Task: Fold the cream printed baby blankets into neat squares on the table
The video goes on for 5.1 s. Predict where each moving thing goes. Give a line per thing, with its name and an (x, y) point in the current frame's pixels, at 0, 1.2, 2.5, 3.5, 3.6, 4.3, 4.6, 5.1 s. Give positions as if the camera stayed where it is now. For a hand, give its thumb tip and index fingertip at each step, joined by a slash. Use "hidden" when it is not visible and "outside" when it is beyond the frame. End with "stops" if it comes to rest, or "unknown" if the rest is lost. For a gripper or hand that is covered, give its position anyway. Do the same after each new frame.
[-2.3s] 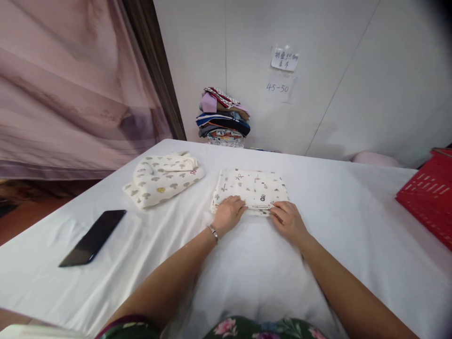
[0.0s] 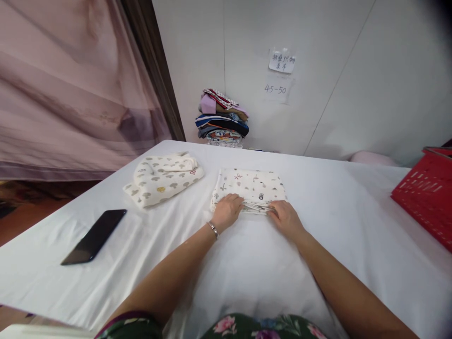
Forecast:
left hand: (242, 205)/(244, 202) (252, 212)/(252, 212) (253, 212)/(253, 214) (237, 207)/(242, 206) (231, 206)/(238, 202) (216, 208)/(226, 202) (216, 209)/(225, 203) (222, 199)/(223, 200)
right hand: (271, 211)/(269, 208) (267, 206)/(264, 202) (268, 208)/(266, 205) (270, 212)/(265, 205) (270, 213)/(265, 205) (278, 214)/(268, 205) (283, 215)/(272, 207) (275, 212)/(271, 201)

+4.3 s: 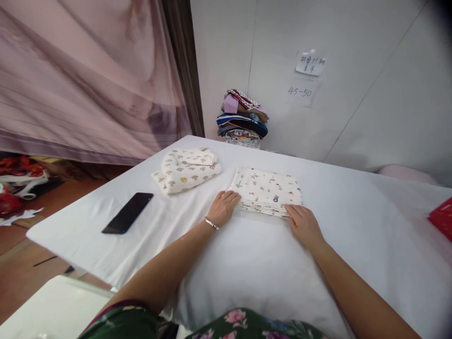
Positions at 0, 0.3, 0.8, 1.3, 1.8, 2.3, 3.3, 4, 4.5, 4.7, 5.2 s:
cream baby blanket with small animal print: (267, 191) (266, 191) (266, 191) (267, 191) (267, 195) (269, 196) (272, 222) (273, 213) (271, 215) (270, 215) (273, 213)
left hand: (232, 202)/(242, 198) (231, 204)/(240, 199) (239, 194)/(240, 196) (242, 195)/(239, 185) (235, 194)/(230, 183) (237, 195)/(231, 189) (237, 196)/(235, 195) (236, 180)/(228, 176) (235, 186)/(223, 187) (236, 196)/(228, 195) (242, 205)/(239, 209)
right hand: (293, 217)/(284, 207) (298, 219)/(287, 209) (290, 215)/(287, 203) (281, 206)/(282, 197) (295, 197)/(303, 192) (294, 199)/(294, 200) (310, 208)/(309, 206) (291, 202)/(300, 208) (293, 205)/(301, 214) (290, 206)/(291, 203) (254, 223)/(258, 227)

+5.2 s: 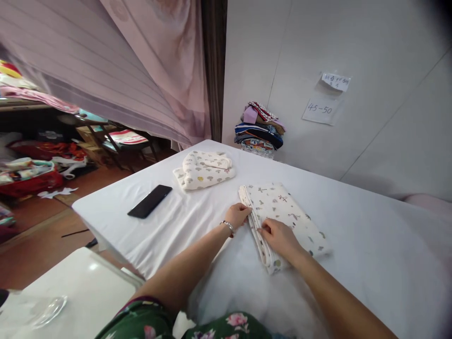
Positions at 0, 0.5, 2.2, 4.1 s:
cream baby blanket with small animal print: (282, 222) (280, 222) (282, 208) outside
left hand: (251, 210)/(248, 213) (253, 213)/(243, 211) (293, 219)/(285, 219) unknown
right hand: (262, 229)/(266, 233) (283, 222)/(279, 219) (278, 236)/(287, 212) outside

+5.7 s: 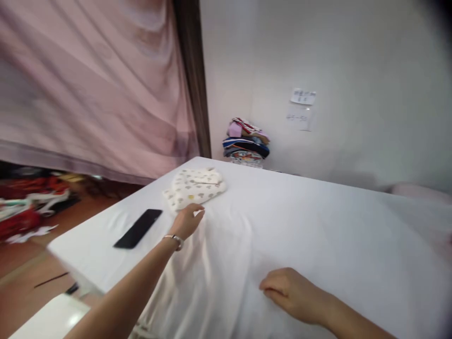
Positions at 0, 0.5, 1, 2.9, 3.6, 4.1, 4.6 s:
cream baby blanket with mushroom print: (194, 187) (194, 187) (199, 184) (253, 234) (256, 248) (256, 246) (261, 254)
left hand: (204, 211)/(204, 210) (196, 199)/(186, 186) (204, 179)/(201, 172) (207, 226)/(199, 214) (209, 212)/(201, 204) (214, 200)/(214, 196) unknown
right hand: (270, 291)/(263, 302) (243, 290)/(244, 301) unknown

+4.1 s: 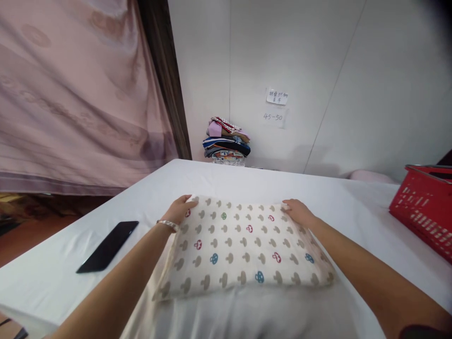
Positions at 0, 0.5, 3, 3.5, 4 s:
cream baby blanket with mushroom print: (244, 242) (249, 250) (264, 193) (262, 205) (260, 217)
right hand: (285, 208)/(283, 206) (330, 254)/(322, 250) unknown

